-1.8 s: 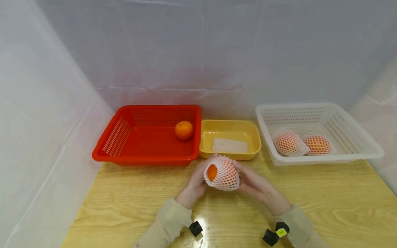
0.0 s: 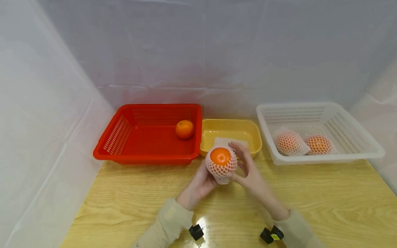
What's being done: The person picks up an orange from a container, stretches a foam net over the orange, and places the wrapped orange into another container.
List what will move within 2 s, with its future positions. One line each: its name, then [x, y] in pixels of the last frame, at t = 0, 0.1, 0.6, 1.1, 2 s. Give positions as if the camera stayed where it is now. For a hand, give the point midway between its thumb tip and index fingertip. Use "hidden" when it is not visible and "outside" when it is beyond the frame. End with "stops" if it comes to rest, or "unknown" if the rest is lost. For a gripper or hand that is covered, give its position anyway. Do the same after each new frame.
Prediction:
orange in white foam net: [221, 163] [226, 164] [237, 160] [233, 162] [239, 157]
left hand: [212, 152] [214, 152] [216, 153] [224, 150] [220, 147]
right hand: [223, 155] [220, 159] [229, 153] [227, 154] [231, 152]

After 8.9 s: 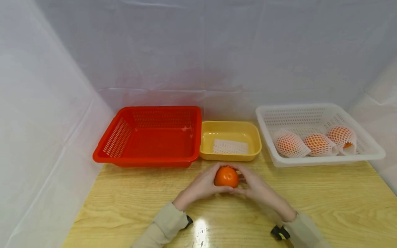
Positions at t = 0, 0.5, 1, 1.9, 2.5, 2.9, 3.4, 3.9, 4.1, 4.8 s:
white foam net: [230, 147] [230, 147] [230, 147] [228, 146] [229, 133] [235, 128] [238, 135] [235, 152] [230, 151] [230, 154]
left hand: [225, 175] [225, 175] [223, 176] [224, 175] [223, 174] [222, 171] [218, 150] [218, 145] stops
right hand: [222, 176] [223, 175] [228, 144] [228, 142] [231, 131] [235, 128] [236, 130] [224, 145] [223, 144] [224, 152]

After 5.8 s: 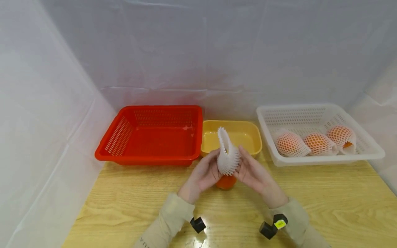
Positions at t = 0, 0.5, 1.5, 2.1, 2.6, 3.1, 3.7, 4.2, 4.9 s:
orange: [226, 177] [226, 177] [226, 177] [226, 176] [226, 175] [224, 172] [224, 170] stops
white foam net: [228, 154] [227, 155] [224, 172] stops
left hand: [218, 148] [212, 147] [207, 161] [209, 164] [209, 160] [212, 155] stops
right hand: [228, 148] [232, 148] [231, 163] [229, 166] unknown

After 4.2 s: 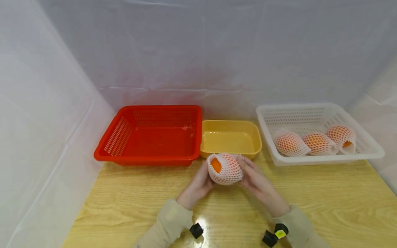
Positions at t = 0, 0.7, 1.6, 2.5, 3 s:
orange: [224, 169] [222, 168] [230, 161] [230, 164] [233, 160]
white foam net: [225, 170] [223, 172] [230, 165] [230, 168] [233, 165]
left hand: [214, 155] [214, 157] [214, 154] [218, 150] [217, 148]
right hand: [230, 157] [228, 161] [225, 158] [222, 158] [227, 155]

